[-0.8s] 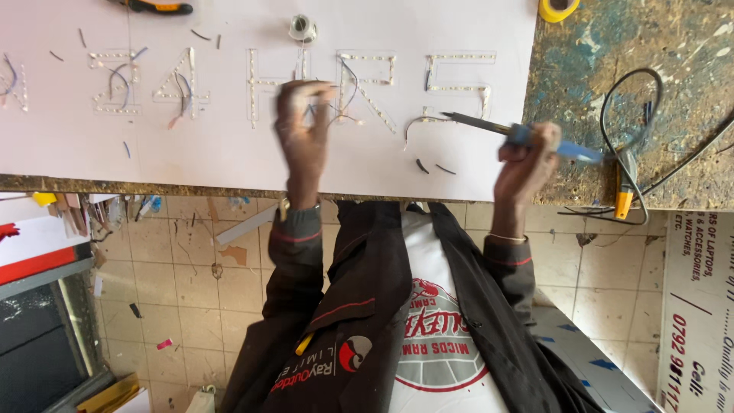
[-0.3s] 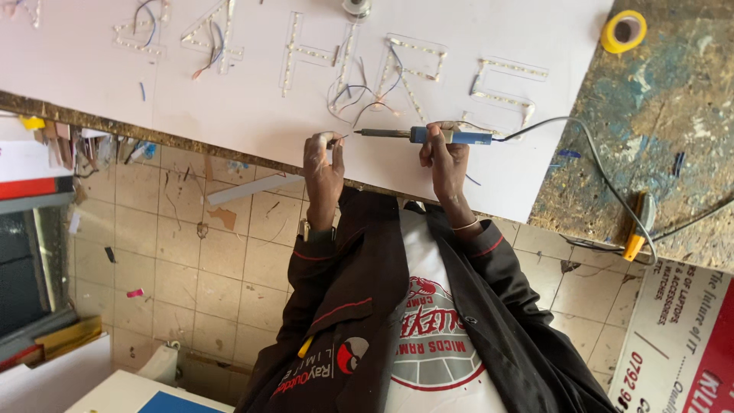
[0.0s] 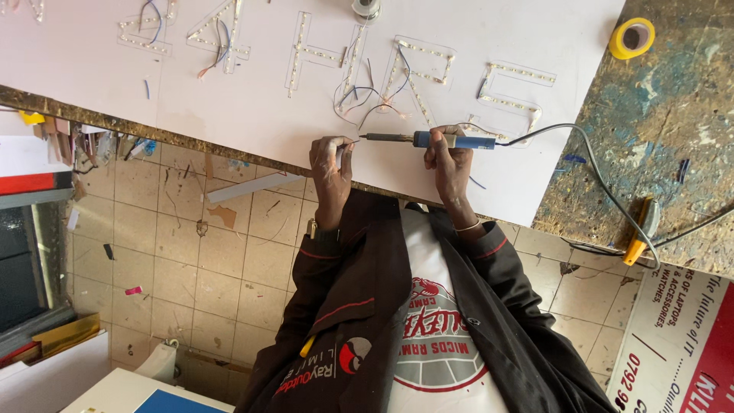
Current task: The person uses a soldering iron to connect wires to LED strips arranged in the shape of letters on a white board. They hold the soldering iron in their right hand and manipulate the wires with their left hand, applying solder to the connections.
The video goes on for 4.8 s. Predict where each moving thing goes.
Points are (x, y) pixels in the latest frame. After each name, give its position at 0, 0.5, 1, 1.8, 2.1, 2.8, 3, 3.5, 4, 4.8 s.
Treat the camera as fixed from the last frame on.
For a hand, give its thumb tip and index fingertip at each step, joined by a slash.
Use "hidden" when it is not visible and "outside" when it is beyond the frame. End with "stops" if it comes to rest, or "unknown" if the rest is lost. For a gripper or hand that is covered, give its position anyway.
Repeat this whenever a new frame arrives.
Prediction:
blue soldering iron: (425, 139) (424, 140) (425, 141) (427, 142) (456, 152) (576, 177) (566, 175) stops
left hand: (355, 144)/(350, 142) (354, 143)/(350, 141) (353, 142)/(349, 141) (354, 143)/(349, 142) (351, 150)/(346, 152) (487, 145)/(487, 142) (492, 139)/(492, 138) stops
right hand: (437, 132)/(432, 132) (433, 136)/(430, 135) (433, 135)/(430, 134) (436, 135)/(433, 133) (475, 147)/(467, 146) (603, 176)/(587, 174) (593, 174)/(577, 174) stops

